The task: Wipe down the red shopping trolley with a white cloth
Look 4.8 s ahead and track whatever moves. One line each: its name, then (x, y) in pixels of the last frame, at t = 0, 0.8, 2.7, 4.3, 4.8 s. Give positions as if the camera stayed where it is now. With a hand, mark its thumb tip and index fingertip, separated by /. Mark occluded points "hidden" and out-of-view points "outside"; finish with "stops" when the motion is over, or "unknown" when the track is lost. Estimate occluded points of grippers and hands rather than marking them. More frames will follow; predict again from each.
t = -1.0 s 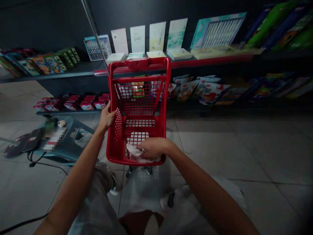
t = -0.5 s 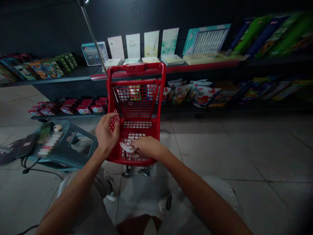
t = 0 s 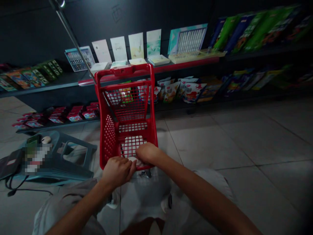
red shopping trolley: (127, 119) (134, 121) (138, 110) (135, 110) (133, 111)
white cloth: (134, 160) (133, 134) (156, 124) (128, 142) (167, 119)
left hand: (134, 162)/(128, 169) (104, 154)/(100, 161) (117, 134)/(115, 144) (119, 133)/(118, 140) (121, 132)/(118, 139)
right hand: (139, 157)/(139, 157) (141, 131)/(139, 133) (154, 127)/(155, 120) (125, 145)/(127, 141) (161, 121)/(163, 117)

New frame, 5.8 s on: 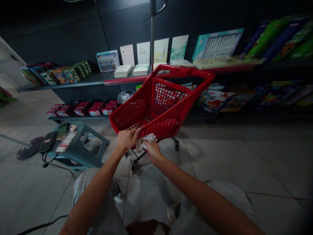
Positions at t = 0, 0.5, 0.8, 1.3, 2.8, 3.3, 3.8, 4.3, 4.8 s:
red shopping trolley: (154, 110) (156, 113) (154, 114) (153, 112) (154, 109) (155, 108) (153, 110) (151, 113) (147, 117)
white cloth: (146, 141) (213, 99) (203, 96) (177, 108) hidden (159, 138) (178, 124) (199, 105) (198, 102)
left hand: (140, 130)/(135, 137) (135, 133)/(131, 140) (130, 132)/(127, 138) (146, 127)/(144, 128) (138, 123)/(136, 124) (139, 124)/(138, 123) (137, 124)/(137, 124) (131, 123)/(130, 127) (123, 118)/(122, 124)
right hand: (142, 141)/(143, 137) (204, 108)/(212, 97) (201, 109)/(198, 100) (183, 117)/(172, 112) unknown

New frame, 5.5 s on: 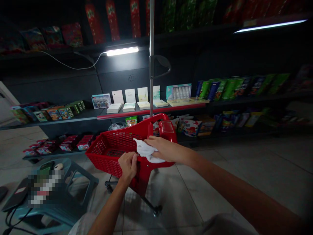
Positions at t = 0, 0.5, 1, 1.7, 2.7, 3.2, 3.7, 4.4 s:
red shopping trolley: (133, 150) (129, 152) (130, 151) (131, 150) (134, 148) (132, 146) (130, 143) (134, 145)
white cloth: (147, 150) (146, 137) (161, 119) (147, 166) (151, 158) (122, 171) (141, 162) (165, 125)
left hand: (135, 154)/(134, 163) (124, 160)/(123, 170) (116, 160)/(119, 167) (115, 154)/(119, 161) (118, 152)/(121, 159) unknown
right hand: (150, 152)/(143, 147) (148, 132)/(145, 134) (163, 118)/(161, 114) (152, 167)/(144, 162) (153, 162)/(148, 155) (123, 180)/(120, 173) (146, 166)/(137, 159) (168, 126)/(165, 125)

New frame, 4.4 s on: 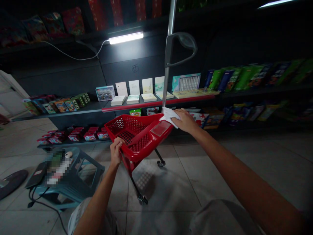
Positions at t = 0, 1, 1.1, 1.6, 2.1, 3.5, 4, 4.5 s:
red shopping trolley: (137, 136) (127, 139) (126, 139) (127, 139) (124, 140) (125, 140) (122, 143) (126, 142)
white cloth: (169, 116) (151, 135) (150, 138) (187, 111) (145, 93) (115, 135) (117, 143) (134, 141)
left hand: (121, 142)/(124, 147) (139, 146)/(141, 136) (135, 145)/(137, 137) (123, 145)/(125, 142) (112, 145)/(115, 142) (103, 145)/(102, 137) (104, 149)/(99, 140) (117, 150)/(119, 143)
right hand: (172, 117)/(169, 116) (150, 136)/(150, 134) (150, 139)/(150, 136) (188, 111)/(187, 103) (150, 90)/(144, 88) (111, 139)/(112, 139) (116, 147)/(116, 143) (138, 143)/(134, 141)

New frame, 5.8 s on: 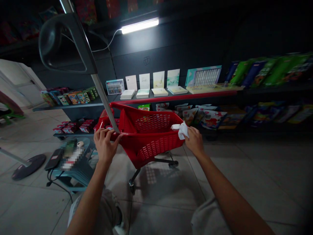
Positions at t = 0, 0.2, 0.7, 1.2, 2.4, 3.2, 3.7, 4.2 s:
red shopping trolley: (146, 134) (148, 133) (151, 131) (152, 128) stops
white cloth: (181, 130) (189, 128) (192, 127) (178, 130) (139, 155) (152, 137) (192, 130) hidden
left hand: (121, 135)/(115, 130) (122, 133)/(117, 130) (127, 131)/(122, 128) (131, 128)/(127, 126) (128, 127)/(127, 124) stops
right hand: (184, 133)/(184, 128) (187, 130)/(189, 128) (190, 130)/(195, 126) (171, 131)/(174, 130) (144, 159)/(141, 159) (156, 138)/(152, 136) (188, 133)/(190, 131) unknown

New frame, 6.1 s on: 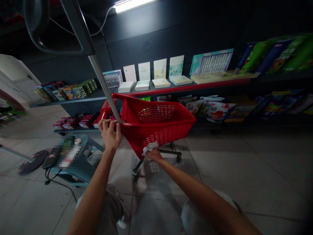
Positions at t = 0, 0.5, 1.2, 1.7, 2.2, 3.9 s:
red shopping trolley: (152, 124) (150, 124) (145, 126) (139, 125) (132, 125) (129, 128)
white cloth: hidden hidden (201, 127) (178, 127) (159, 141) (179, 137)
left hand: (119, 124)/(118, 122) (116, 125)/(115, 123) (108, 126)/(107, 122) (138, 140)/(143, 131) (151, 145)/(151, 136) (148, 147)/(144, 143)

